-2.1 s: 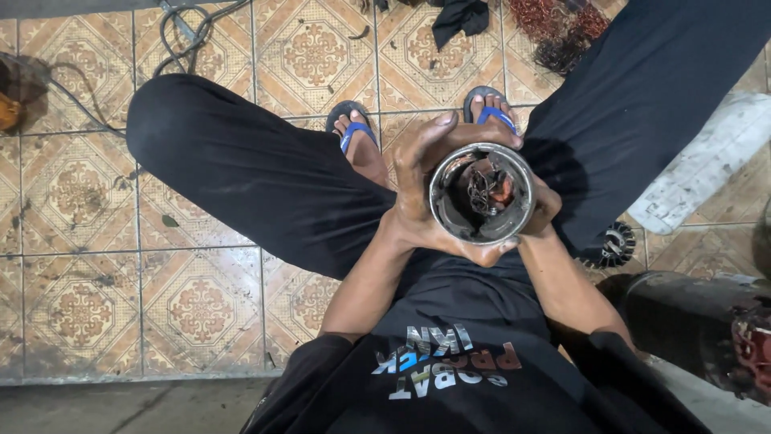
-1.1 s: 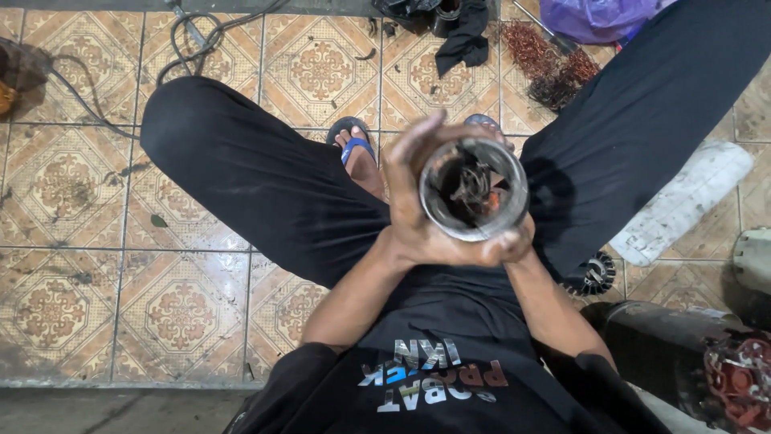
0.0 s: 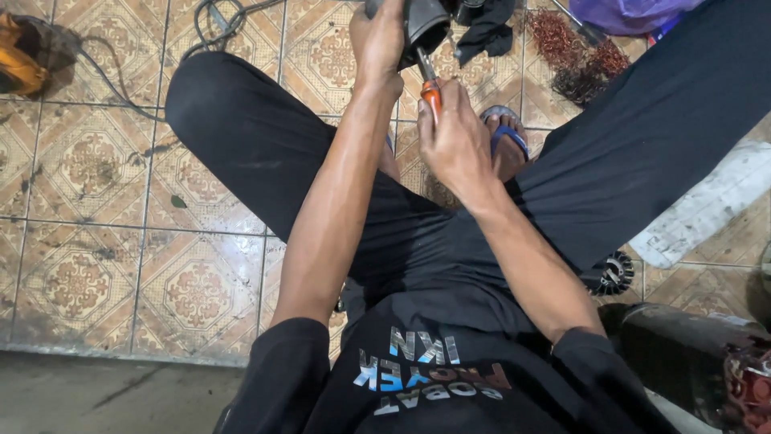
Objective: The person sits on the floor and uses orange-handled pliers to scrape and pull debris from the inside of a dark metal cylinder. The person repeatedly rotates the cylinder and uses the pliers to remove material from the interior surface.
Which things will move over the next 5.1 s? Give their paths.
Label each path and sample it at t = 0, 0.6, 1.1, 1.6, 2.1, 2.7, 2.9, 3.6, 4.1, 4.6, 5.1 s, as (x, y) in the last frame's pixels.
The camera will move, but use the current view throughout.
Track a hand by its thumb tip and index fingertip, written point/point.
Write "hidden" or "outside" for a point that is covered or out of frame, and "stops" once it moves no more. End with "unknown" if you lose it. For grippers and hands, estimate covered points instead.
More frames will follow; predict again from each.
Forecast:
dark metal cylinder: (418, 24) (421, 30) (430, 30) (420, 30) (425, 29) (408, 24) (406, 24) (420, 21) (453, 29) (448, 37) (463, 47)
orange-handled pliers: (430, 87) (437, 91) (439, 90) (442, 92) (449, 93) (440, 97) (440, 99) (437, 114) (472, 76) (479, 110) (477, 94)
left hand: outside outside outside outside/(404, 5) outside outside outside outside outside outside/(439, 2) (439, 1)/(458, 4)
right hand: (426, 102)/(436, 99) (457, 88)/(417, 101) (452, 94)/(431, 104) (441, 106)/(438, 113) (467, 93)/(440, 100) (439, 112)/(444, 118) (457, 107)/(432, 102) (443, 123)/(436, 121) (482, 74)/(461, 83) (483, 111)/(495, 139) (487, 95)/(465, 106)

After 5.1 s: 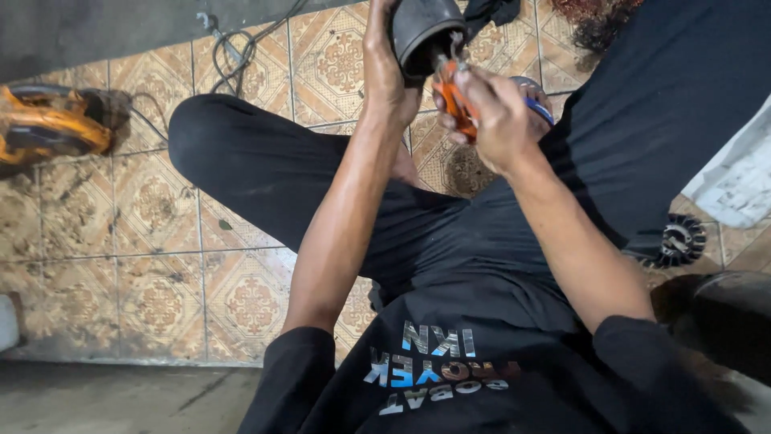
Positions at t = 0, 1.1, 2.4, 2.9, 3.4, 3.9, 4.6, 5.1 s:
dark metal cylinder: (428, 34) (447, 35) (421, 49) (377, 22) (375, 20) (392, 24) (404, 14) (417, 15)
orange-handled pliers: (449, 80) (491, 104) (491, 1) (462, 112) (436, 74) (440, 82) (447, 96) (461, 80)
left hand: outside (485, 57)/outside (405, 13)/(447, 33) outside outside outside outside outside
right hand: (459, 78)/(441, 93) (512, 66)/(473, 96) (447, 76)/outside (464, 129)/(456, 116) (440, 91)/(458, 94) (440, 95)/(452, 112) (448, 113)/(449, 136) (487, 84)/(463, 95)

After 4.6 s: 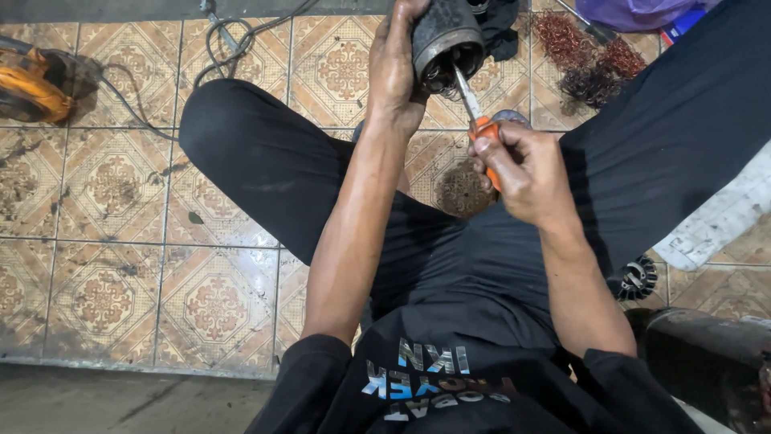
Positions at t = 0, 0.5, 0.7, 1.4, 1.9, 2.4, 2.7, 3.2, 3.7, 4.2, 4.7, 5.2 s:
dark metal cylinder: (446, 41) (460, 44) (437, 42) (427, 36) (429, 41) (425, 35) (401, 35) (419, 41) (436, 53) (456, 56) (450, 66) (465, 67)
orange-handled pliers: (481, 124) (505, 112) (483, 126) (456, 118) (458, 119) (519, 139) (503, 126) (474, 112) (474, 125) (497, 139) (495, 142) (480, 146)
left hand: (422, 6)/(419, 4) (433, 4)/(450, 8) (394, 2)/(427, 11) (392, 6)/(416, 12) (400, 5)/(412, 4) outside (364, 8)/(387, 17) (392, 14)/(412, 37) (426, 20)/(428, 28) (442, 18)/(451, 28) (429, 29)/(446, 35) (446, 33)/(454, 31)
right hand: (480, 140)/(476, 162) (528, 120)/(506, 126) (503, 136)/(507, 156) (479, 123)/(479, 150) (475, 126)/(450, 139) (540, 156)/(506, 153) (508, 140)/(490, 126) (461, 128)/(470, 122) (466, 137)/(469, 134) (507, 160)/(484, 156) (493, 155)/(493, 169) (478, 155)/(471, 166)

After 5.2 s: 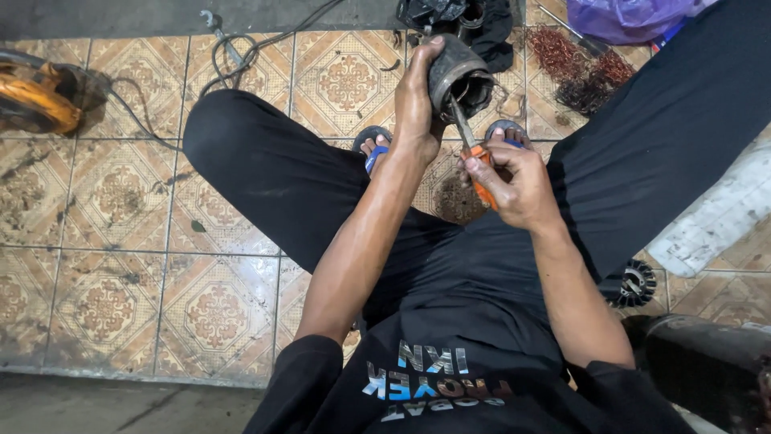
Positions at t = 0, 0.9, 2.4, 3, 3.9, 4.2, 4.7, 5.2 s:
dark metal cylinder: (458, 77) (442, 72) (517, 102) (495, 115) (464, 84) (473, 87) (478, 96) (463, 88)
orange-handled pliers: (473, 152) (483, 155) (596, 125) (607, 118) (482, 137) (488, 134) (485, 136) (473, 135)
left hand: (439, 45)/(448, 44) (410, 43)/(428, 35) (478, 112)/(474, 38) (499, 89)/(495, 97) (455, 65)/(463, 72) (468, 67)/(474, 89) (475, 74)/(480, 99) (459, 54)/(459, 61)
right hand: (471, 161)/(465, 172) (498, 164)/(506, 189) (525, 142)/(555, 153) (571, 124)/(584, 115) (507, 132)/(478, 135) (515, 130)/(499, 151) (508, 136)/(471, 143) (485, 135)/(461, 144)

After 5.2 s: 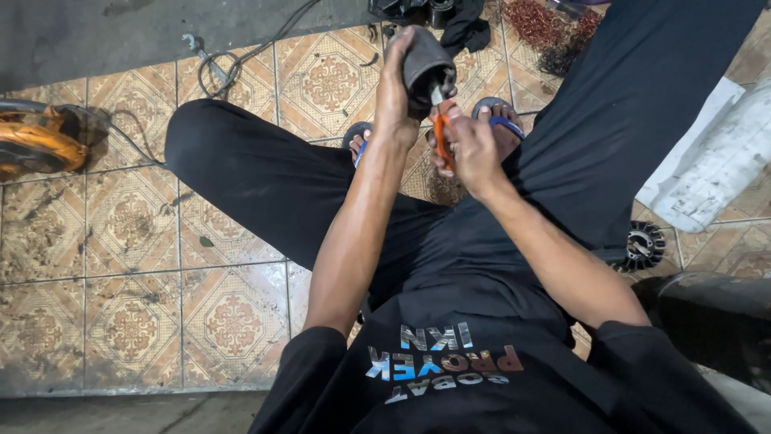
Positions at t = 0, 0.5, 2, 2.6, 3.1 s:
dark metal cylinder: (424, 68) (400, 54) (378, 60) (390, 57) (416, 67)
orange-handled pliers: (442, 113) (432, 119) (438, 133) (446, 124) (447, 119)
left hand: (409, 34)/(419, 42) (373, 30)/(391, 23) (341, 36)/(360, 26) (361, 41)/(383, 38) (410, 48)/(400, 47)
right hand: (453, 111)/(433, 123) (444, 129)/(445, 142) (463, 134)/(442, 139) (470, 123)/(442, 127) (468, 110)/(431, 124)

